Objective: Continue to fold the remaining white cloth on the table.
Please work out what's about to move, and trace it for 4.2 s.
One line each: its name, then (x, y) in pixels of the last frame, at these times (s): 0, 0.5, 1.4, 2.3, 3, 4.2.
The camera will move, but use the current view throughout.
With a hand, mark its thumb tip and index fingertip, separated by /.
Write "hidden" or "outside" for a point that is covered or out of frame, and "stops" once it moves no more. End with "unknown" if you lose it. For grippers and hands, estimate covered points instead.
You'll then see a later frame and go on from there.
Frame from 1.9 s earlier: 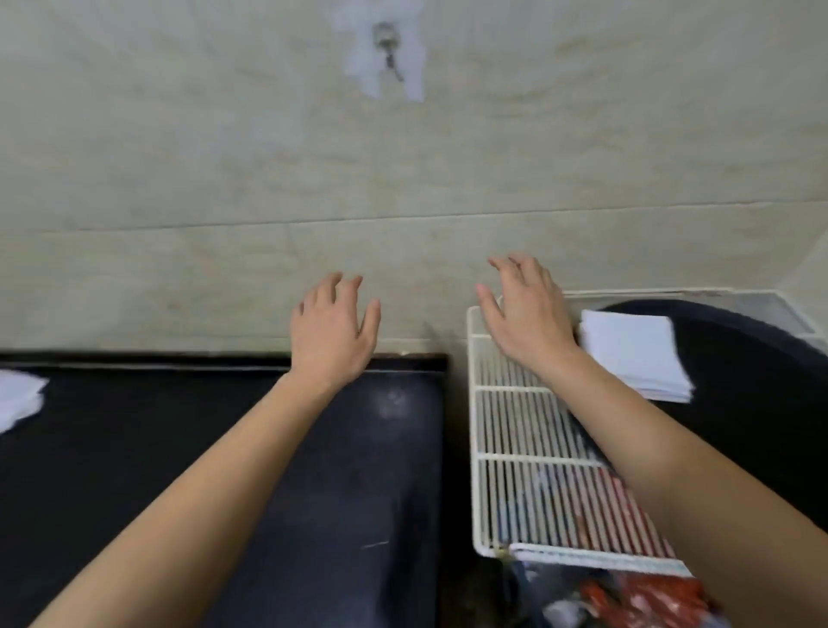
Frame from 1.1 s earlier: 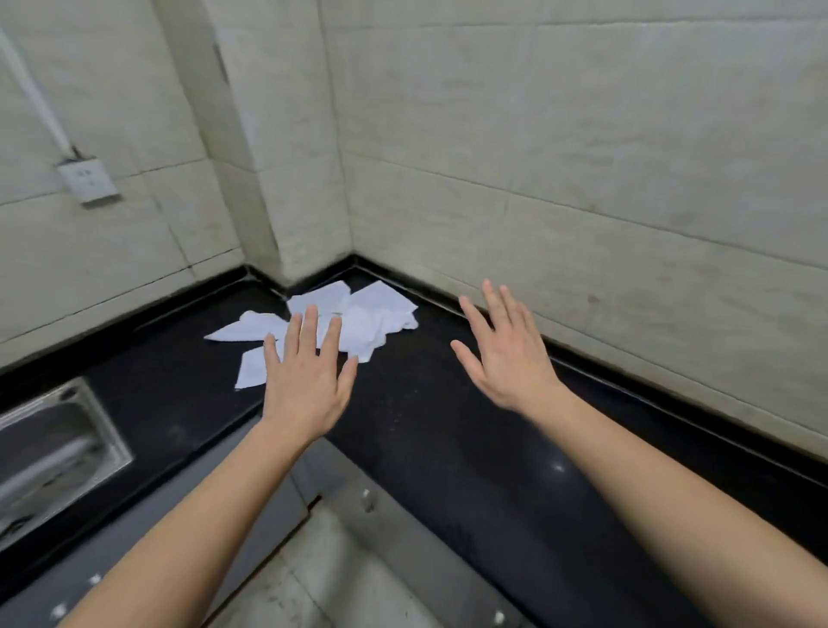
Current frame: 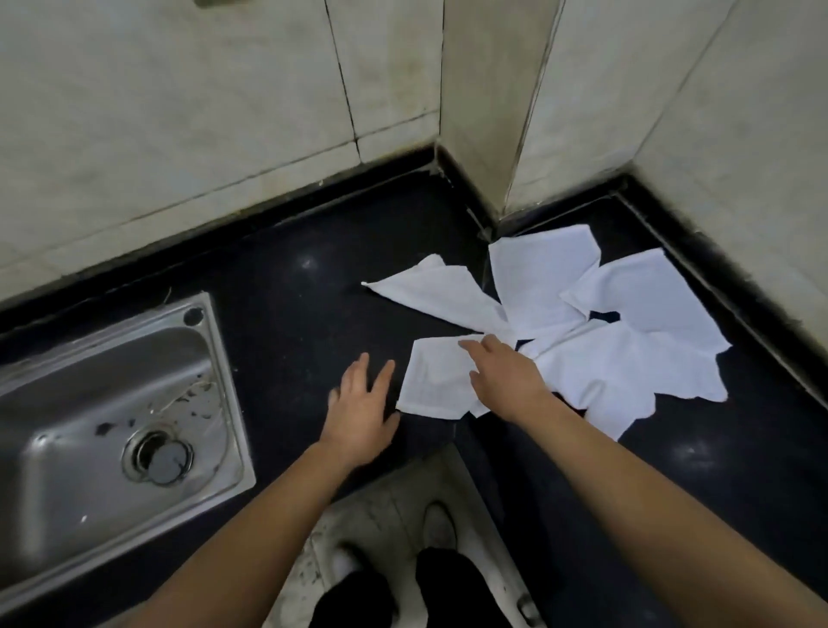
white square cloth: (442, 377) (446, 358) (271, 320) (334, 393) (329, 388) (326, 372)
left hand: (398, 409)/(386, 356) (385, 361)/(385, 361) (160, 282)/(169, 281) (263, 483)/(269, 473) (261, 418)/(265, 408) (298, 369)/(299, 341)
right hand: (474, 369)/(463, 337) (443, 402)/(451, 398) (326, 266)/(332, 260) (393, 443)/(389, 436) (387, 390)/(387, 382) (341, 357)/(345, 329)

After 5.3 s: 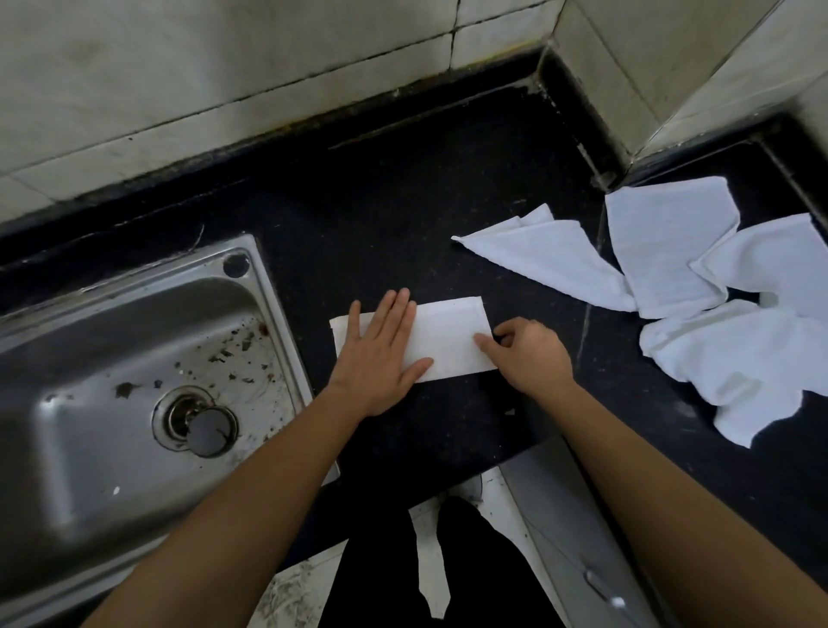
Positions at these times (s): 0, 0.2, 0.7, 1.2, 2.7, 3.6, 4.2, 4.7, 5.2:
white square cloth: (422, 339) (422, 341) (408, 344) (366, 334) (370, 350) (391, 330) (460, 402) outside hidden
left hand: (427, 355)/(407, 301) (427, 358)/(407, 304) (349, 331)/(322, 316) (314, 343)/(323, 337) (349, 375)/(333, 331) (324, 334)/(318, 337) (436, 376)/(448, 373) (800, 606)/(802, 575) outside
right hand: (480, 334)/(495, 340) (477, 341)/(486, 352) (475, 315)/(472, 318) (350, 342)/(352, 342) (385, 331)/(406, 346) (401, 320)/(409, 293) (499, 404)/(490, 387) outside unknown

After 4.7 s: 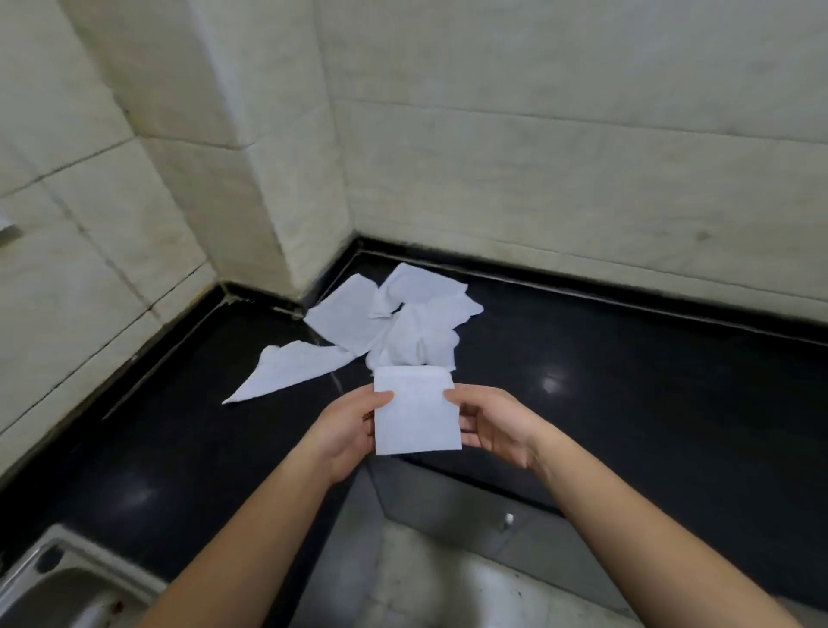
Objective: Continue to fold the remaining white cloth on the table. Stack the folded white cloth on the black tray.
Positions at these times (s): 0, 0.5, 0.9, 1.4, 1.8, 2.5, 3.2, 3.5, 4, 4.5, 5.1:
white square cloth: (417, 410) outside outside outside outside outside outside outside outside stops
left hand: (391, 398)/(400, 389) outside outside outside outside outside outside outside outside outside outside
right hand: (447, 400)/(431, 397) outside outside outside outside outside outside outside outside outside outside

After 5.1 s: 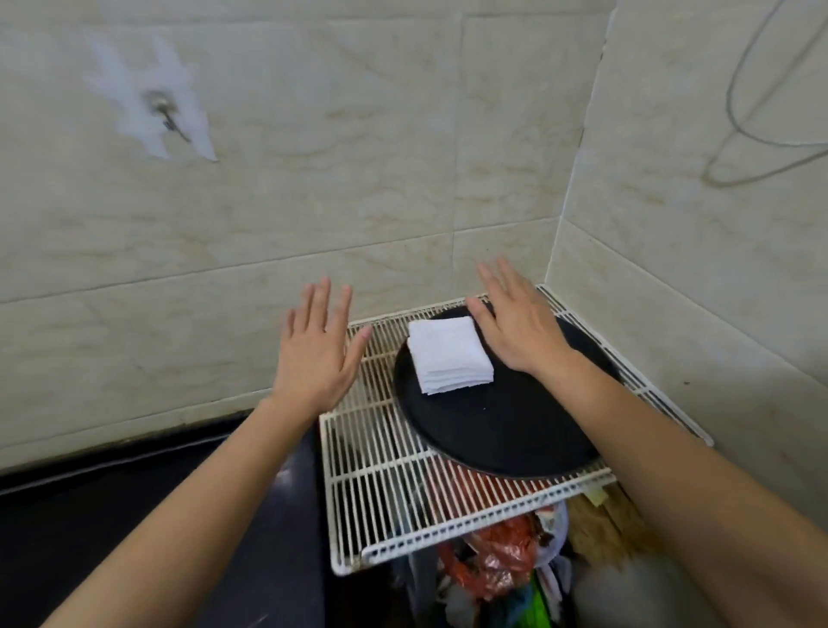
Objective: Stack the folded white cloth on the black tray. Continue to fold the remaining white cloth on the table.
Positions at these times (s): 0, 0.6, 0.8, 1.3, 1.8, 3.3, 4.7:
left hand: (366, 328)/(343, 288) outside unknown
right hand: (471, 298)/(484, 262) outside outside unknown

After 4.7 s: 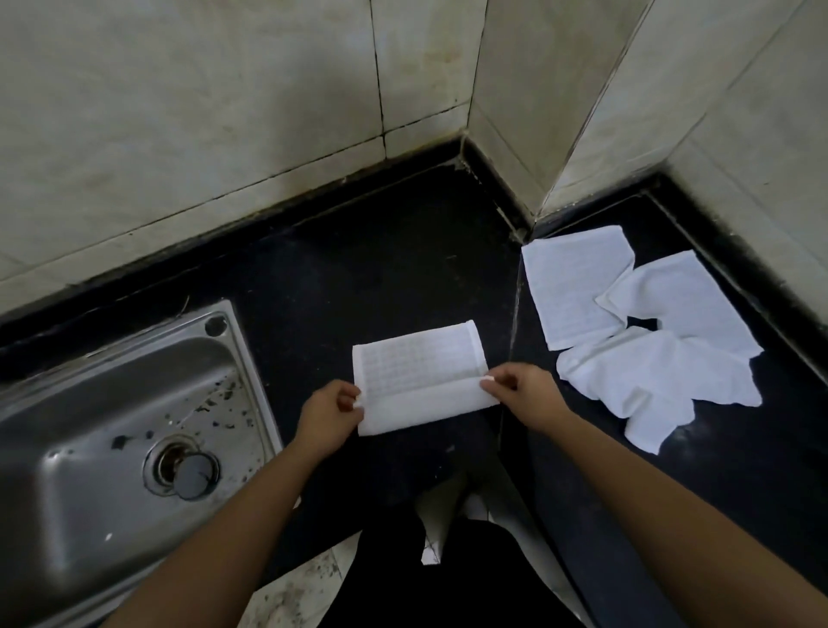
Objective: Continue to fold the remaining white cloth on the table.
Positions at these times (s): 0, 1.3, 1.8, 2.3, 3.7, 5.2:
white square cloth: (422, 378) (401, 366) (417, 367) (425, 361) (378, 363) (378, 377)
left hand: (360, 411)/(359, 395) (369, 356)/(360, 328) (378, 382)/(364, 349) (418, 380)/(400, 334) (328, 369)/(337, 370) (362, 389)/(353, 355)
right hand: (483, 384)/(485, 381) (427, 344)/(427, 316) (461, 356)/(466, 322) (478, 348)/(496, 347) (353, 375)/(363, 368) (386, 379)/(389, 340)

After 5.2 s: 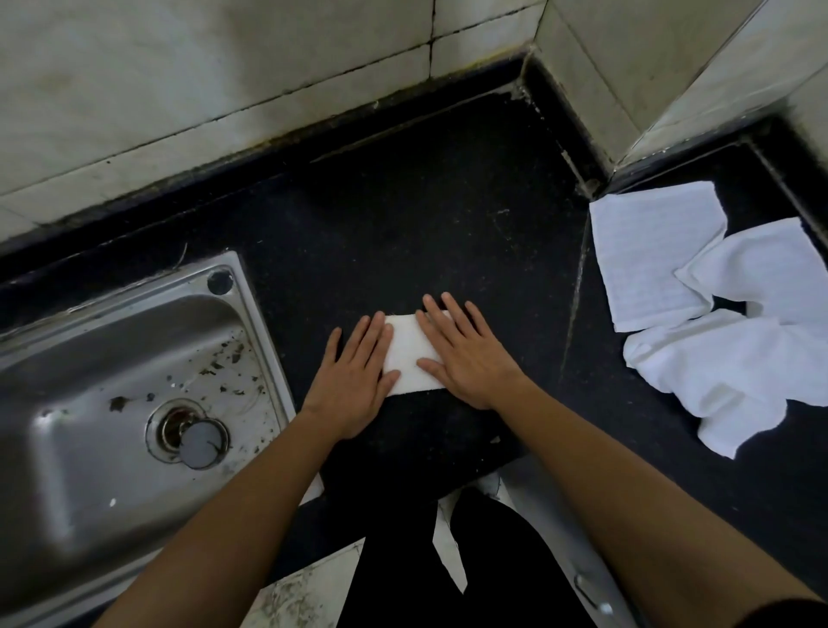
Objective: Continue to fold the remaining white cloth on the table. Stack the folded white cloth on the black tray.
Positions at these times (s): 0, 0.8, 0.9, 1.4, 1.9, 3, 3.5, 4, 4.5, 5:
white square cloth: (411, 352) (419, 351) (418, 351) (432, 335) (514, 331) outside hidden hidden hidden hidden
left hand: (395, 368)/(383, 325) (394, 370)/(382, 322) (395, 370)/(383, 323) (359, 328)/(330, 305) (455, 262)/(490, 302) outside unknown
right hand: (422, 357)/(425, 309) (452, 329)/(473, 325) (446, 336)/(461, 338) (446, 315)/(454, 305) (556, 318)/(559, 289) outside unknown

